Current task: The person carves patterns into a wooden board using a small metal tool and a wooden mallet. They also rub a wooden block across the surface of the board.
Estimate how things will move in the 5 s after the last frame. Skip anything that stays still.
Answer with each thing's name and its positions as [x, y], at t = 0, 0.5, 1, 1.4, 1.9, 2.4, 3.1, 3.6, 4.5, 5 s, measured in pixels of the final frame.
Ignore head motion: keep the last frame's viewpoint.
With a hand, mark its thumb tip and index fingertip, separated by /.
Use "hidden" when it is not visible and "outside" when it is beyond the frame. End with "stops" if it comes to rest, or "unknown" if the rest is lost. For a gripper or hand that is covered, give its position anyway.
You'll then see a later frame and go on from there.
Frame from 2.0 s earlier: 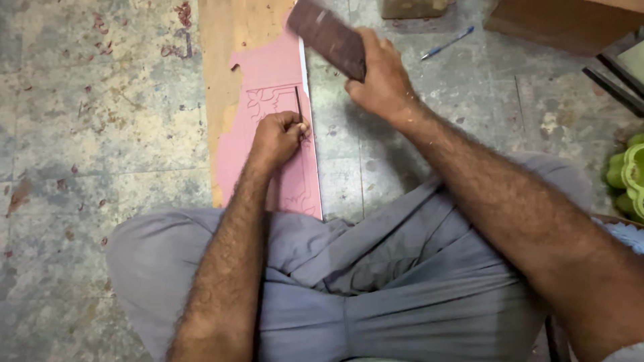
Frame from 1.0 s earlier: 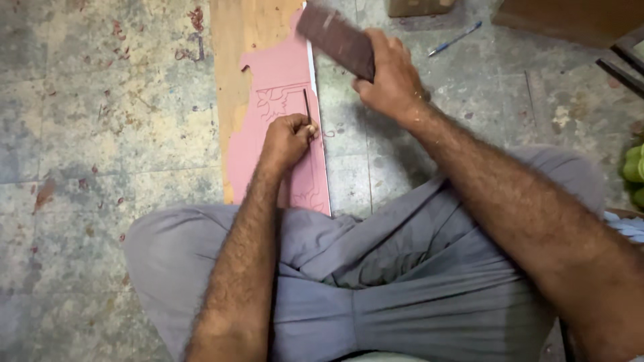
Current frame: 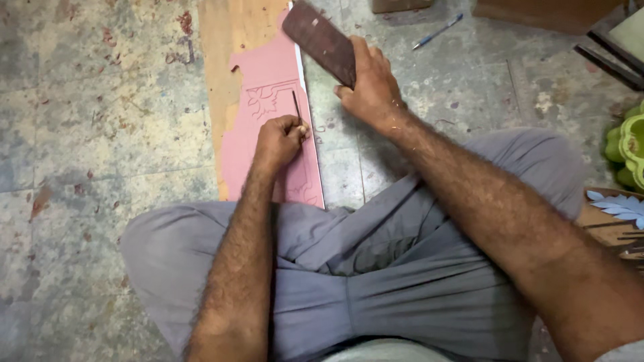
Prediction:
dark wooden mallet: [331, 54] [331, 57] [332, 60] [340, 69] [336, 75] [336, 69] [341, 86] [344, 80] [338, 82] [337, 86]
thin metal chisel: [298, 112] [297, 113] [299, 116] [299, 117] [298, 120] [298, 120] [298, 125] [301, 125] [302, 129] [304, 133]
left hand: [302, 128]/[305, 130] [302, 129]/[305, 131] [302, 132]/[303, 136] [303, 134]/[306, 136] [303, 136]/[305, 138] [302, 135]/[307, 140] [303, 141]/[304, 141] [305, 141]/[307, 142] [306, 143]/[307, 145] [307, 149]/[304, 151]
right hand: [339, 90]/[352, 38] [342, 93]/[351, 42] [345, 92]/[348, 45] [346, 92]/[342, 47] [342, 106]/[343, 57] [343, 99]/[344, 53] [354, 107]/[343, 66] [356, 102]/[345, 60] [351, 105]/[347, 60] [351, 106]/[349, 67]

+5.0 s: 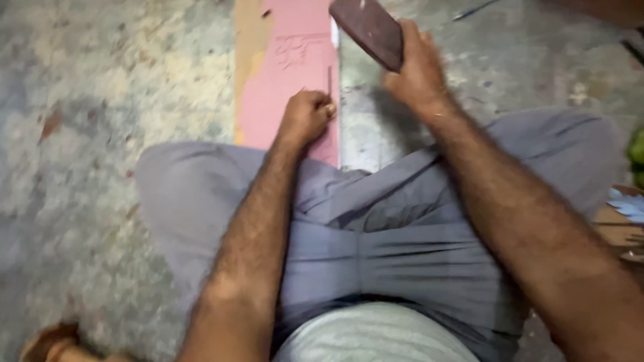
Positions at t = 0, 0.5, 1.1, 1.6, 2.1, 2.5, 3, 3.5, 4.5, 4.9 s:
dark wooden mallet: [378, 40] [390, 51] [389, 59] [389, 58] [389, 58] [390, 49] [389, 50] [382, 51] [380, 62] [378, 66]
left hand: [331, 107]/[327, 109] [329, 108]/[331, 108] [332, 112]/[332, 108] [332, 114]/[333, 112] [331, 113]/[333, 110] [332, 111]/[333, 109] [331, 114]/[333, 110] [331, 115]/[333, 112] [328, 118]/[330, 117] [329, 121]/[332, 119]
right hand: [388, 66]/[396, 19] [377, 77]/[393, 24] [397, 80]/[386, 39] [397, 79]/[386, 37] [396, 83]/[389, 39] [382, 79]/[398, 25] [380, 81]/[396, 27] [380, 82]/[391, 30] [386, 91]/[385, 40] [384, 92]/[381, 44]

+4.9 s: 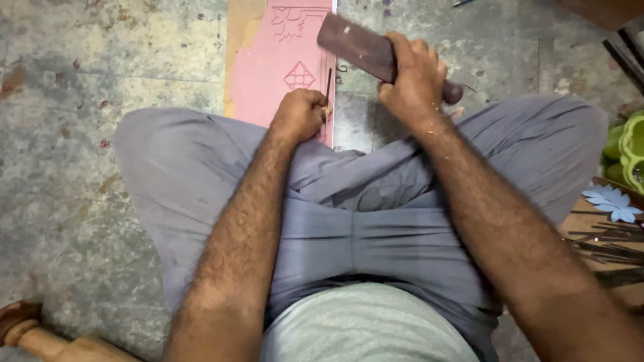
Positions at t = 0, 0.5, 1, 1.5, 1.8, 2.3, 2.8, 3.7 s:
dark wooden mallet: [380, 58] [390, 50] [415, 52] [418, 66] stops
thin metal chisel: [328, 89] [242, 38] [329, 111] [222, 71] [230, 68] [237, 10] [301, 37] outside
left hand: [325, 110]/[327, 108] [258, 63]/[264, 60] [332, 115]/[336, 123] [232, 82]/[231, 90] [241, 86]/[249, 95] [248, 26]/[252, 36] [316, 57]/[310, 56] outside
right hand: [385, 86]/[389, 36] [387, 84]/[406, 42] [411, 81]/[433, 52] [323, 117]/[333, 98] [341, 102]/[341, 92] [349, 105]/[343, 84] [322, 68]/[319, 64] outside

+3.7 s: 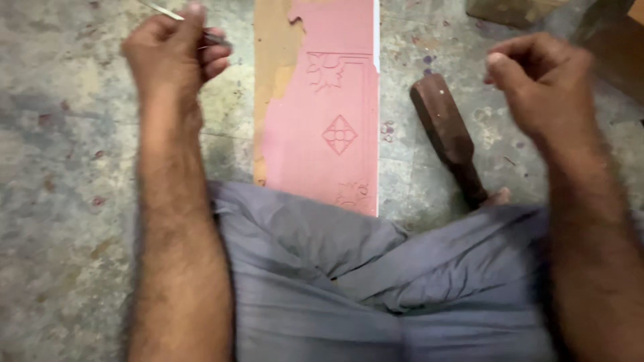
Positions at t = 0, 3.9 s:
thin metal chisel: [183, 21] [367, 95]
left hand: [192, 6]/[197, 29] [363, 109]/[357, 110]
right hand: [497, 59]/[495, 59] [402, 70]/[412, 83]

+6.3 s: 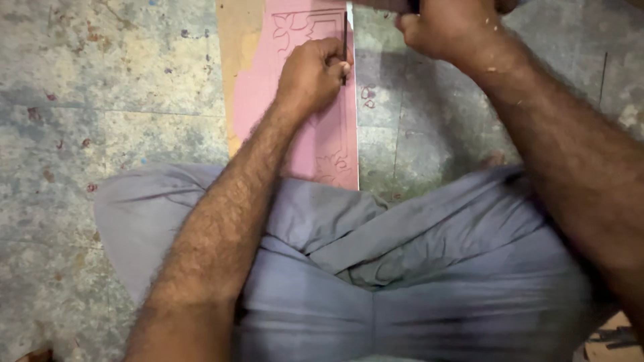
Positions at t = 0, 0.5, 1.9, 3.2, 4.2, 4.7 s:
left hand: [345, 59]/[346, 62] [345, 65]/[345, 65] [343, 64]/[343, 65] [344, 71]/[346, 73] stops

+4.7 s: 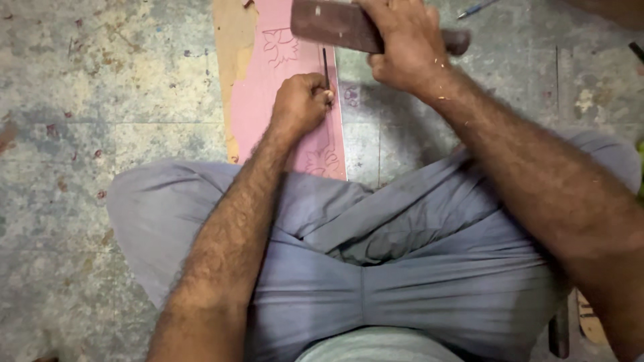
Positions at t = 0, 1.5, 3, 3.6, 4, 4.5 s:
dark wooden mallet: [368, 29] [370, 37] [367, 32] [372, 47] [371, 32] [372, 30]
thin metal chisel: [327, 77] [328, 83] [332, 88] [333, 91] stops
left hand: [331, 91]/[328, 94] [331, 95]/[331, 97] [333, 103]/[334, 104] [335, 106]/[335, 105] stops
right hand: [374, 53]/[364, 0] [377, 59]/[368, 4] [376, 69]/[368, 11] [379, 67]/[368, 13] [365, 68]/[377, 6] [367, 65]/[379, 3]

